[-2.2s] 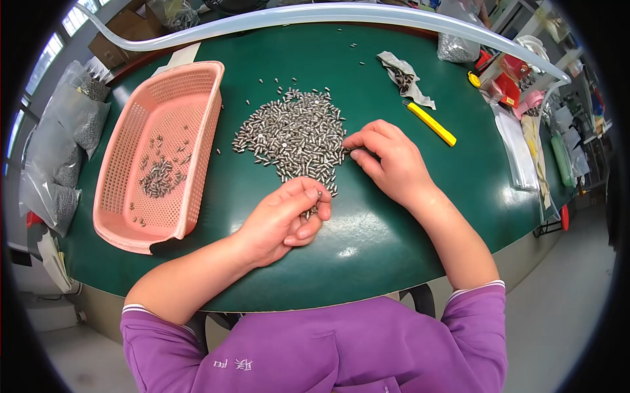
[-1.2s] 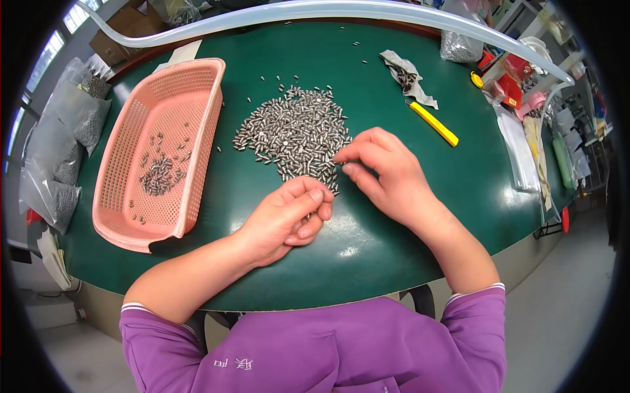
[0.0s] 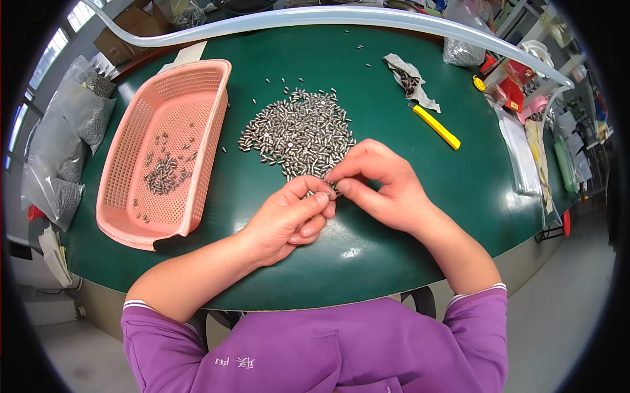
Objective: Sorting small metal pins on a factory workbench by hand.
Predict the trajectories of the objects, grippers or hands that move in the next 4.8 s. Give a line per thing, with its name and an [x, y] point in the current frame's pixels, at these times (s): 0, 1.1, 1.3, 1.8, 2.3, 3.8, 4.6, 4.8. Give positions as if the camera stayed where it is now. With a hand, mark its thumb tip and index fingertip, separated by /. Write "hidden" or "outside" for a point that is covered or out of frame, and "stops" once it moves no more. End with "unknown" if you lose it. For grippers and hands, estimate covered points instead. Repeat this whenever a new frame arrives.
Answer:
handful of small metal pins: [309, 196] [311, 196] [314, 213] [313, 207] [310, 197] [311, 198] [314, 210] [310, 197]
small metal pin: hidden hidden hidden [348, 166] [330, 196] hidden hidden hidden
left hand: [323, 193]/[329, 192] [324, 195]/[328, 192] [321, 191]/[329, 194] [312, 183]/[330, 196] [324, 197]/[330, 190] [327, 197]/[331, 196] [317, 185]/[329, 195] [324, 193]/[329, 196]
right hand: [344, 185]/[336, 175] [337, 196]/[333, 188] [349, 174]/[343, 164] [358, 170]/[356, 162] [336, 199]/[330, 190] [339, 196]/[330, 187] [346, 181]/[345, 173] [338, 195]/[337, 188]

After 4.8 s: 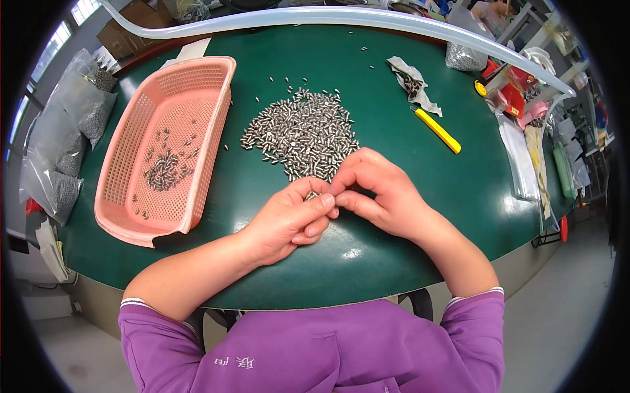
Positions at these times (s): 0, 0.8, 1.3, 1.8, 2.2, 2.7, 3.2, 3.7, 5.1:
handful of small metal pins: [312, 196] [313, 206] [312, 197] [317, 212] [315, 207] [310, 196] [317, 211] stops
small metal pin: hidden hidden hidden [337, 184] [337, 183] [335, 192] [327, 195] hidden hidden
left hand: [327, 193]/[332, 196] [316, 185]/[328, 194] [327, 193]/[332, 198] [323, 190]/[332, 198] [319, 189]/[333, 196] [324, 194]/[330, 194] [320, 187]/[332, 196] [315, 183]/[324, 199] [321, 187]/[326, 197]
right hand: [341, 195]/[339, 188] [350, 192]/[349, 184] [341, 201]/[343, 188] [349, 184]/[347, 175] [349, 186]/[345, 178] [340, 191]/[338, 185] [345, 200]/[341, 189] [350, 197]/[353, 187] [353, 177]/[354, 169]

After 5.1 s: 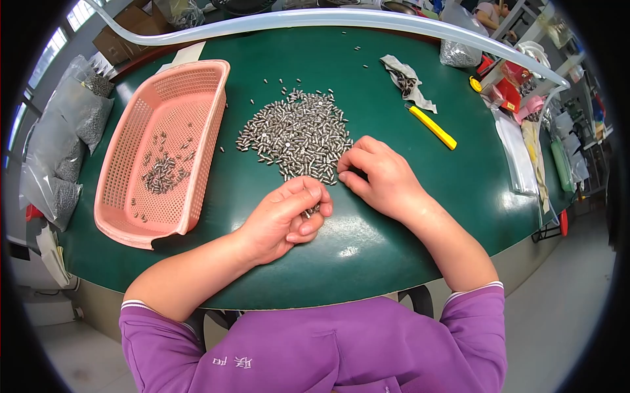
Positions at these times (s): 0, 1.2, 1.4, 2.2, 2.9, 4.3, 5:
right hand: [348, 177]/[349, 168] [347, 185]/[347, 175] [344, 185]/[346, 177] [343, 184]/[340, 173] [337, 188]/[336, 180] [343, 180]/[341, 172] [344, 176]/[339, 167]

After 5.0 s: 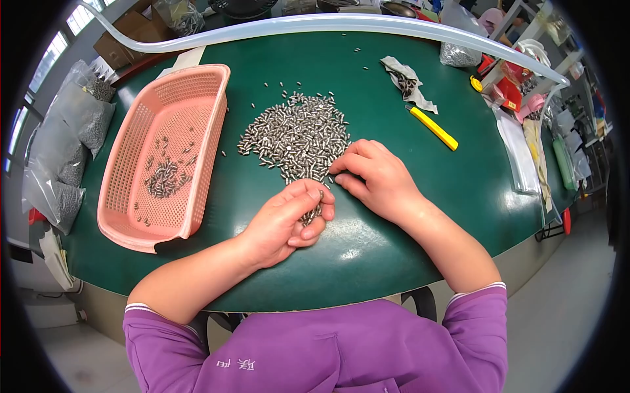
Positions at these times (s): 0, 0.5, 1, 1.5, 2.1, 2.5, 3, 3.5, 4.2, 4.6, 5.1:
handful of small metal pins: [311, 214] [309, 218] [308, 198] [310, 212] [307, 200] [311, 216] [308, 210] [307, 199] [307, 201] [307, 200] [308, 211]
left hand: [316, 186]/[326, 197] [318, 192]/[328, 195] [321, 193]/[326, 196] [311, 189]/[328, 197] [322, 199]/[328, 192] [319, 191]/[328, 196] [310, 186]/[324, 196] [322, 198]/[328, 196] [323, 202]/[330, 197] [324, 204]/[325, 194] [311, 186]/[322, 195]
right hand: [345, 178]/[340, 169] [339, 184]/[339, 176] [345, 174]/[341, 161] [344, 178]/[344, 170] [333, 200]/[333, 192] [346, 179]/[340, 171] [343, 183]/[343, 177] [337, 197]/[336, 188] [360, 170]/[350, 168] [360, 180]/[345, 180] [379, 159]/[361, 157]

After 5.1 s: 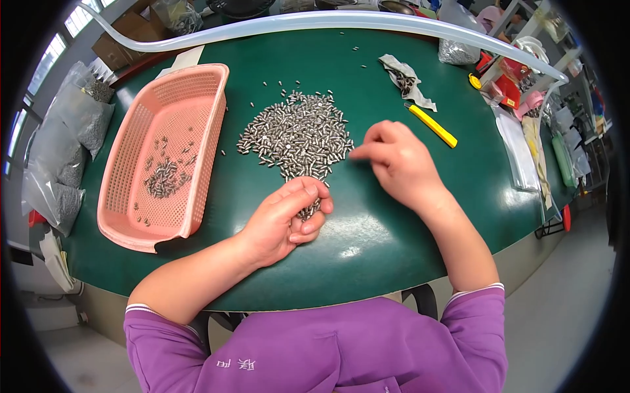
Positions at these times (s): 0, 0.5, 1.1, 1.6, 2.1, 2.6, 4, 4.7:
handful of small metal pins: [308, 209] hidden hidden hidden [307, 198] [311, 211] [312, 211] [308, 196]
right hand: [378, 157]/[360, 155] [411, 136]/[405, 126] [359, 157]/[360, 148] [358, 165]/[359, 157] [336, 200]/[333, 191] [359, 161]/[355, 153] [348, 168]/[350, 160] [337, 198]/[338, 186]

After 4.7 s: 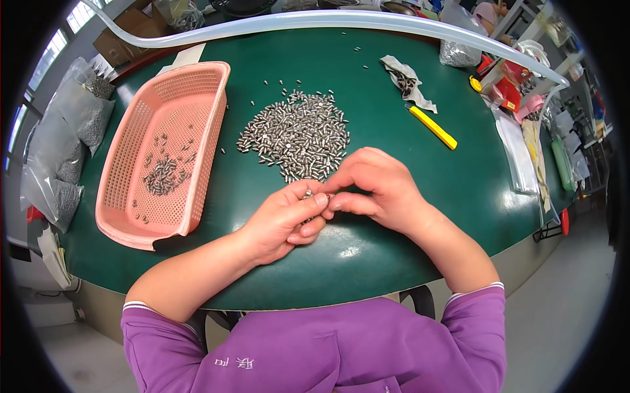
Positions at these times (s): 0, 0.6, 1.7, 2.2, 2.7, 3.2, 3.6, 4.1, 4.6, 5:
handful of small metal pins: [307, 196] [309, 207] [311, 210] [308, 214] [307, 195] [308, 211] [309, 213] [308, 194] [307, 213] [308, 210]
small metal pin: hidden hidden hidden hidden hidden hidden [347, 162] [332, 188] hidden hidden
right hand: [336, 197]/[338, 185] [349, 175]/[348, 167] [352, 168]/[349, 157] [346, 171]/[346, 163] [340, 181]/[334, 172] [355, 164]/[350, 154] [357, 166]/[357, 158] [336, 190]/[334, 183] [354, 166]/[349, 154] [353, 163]/[351, 153]

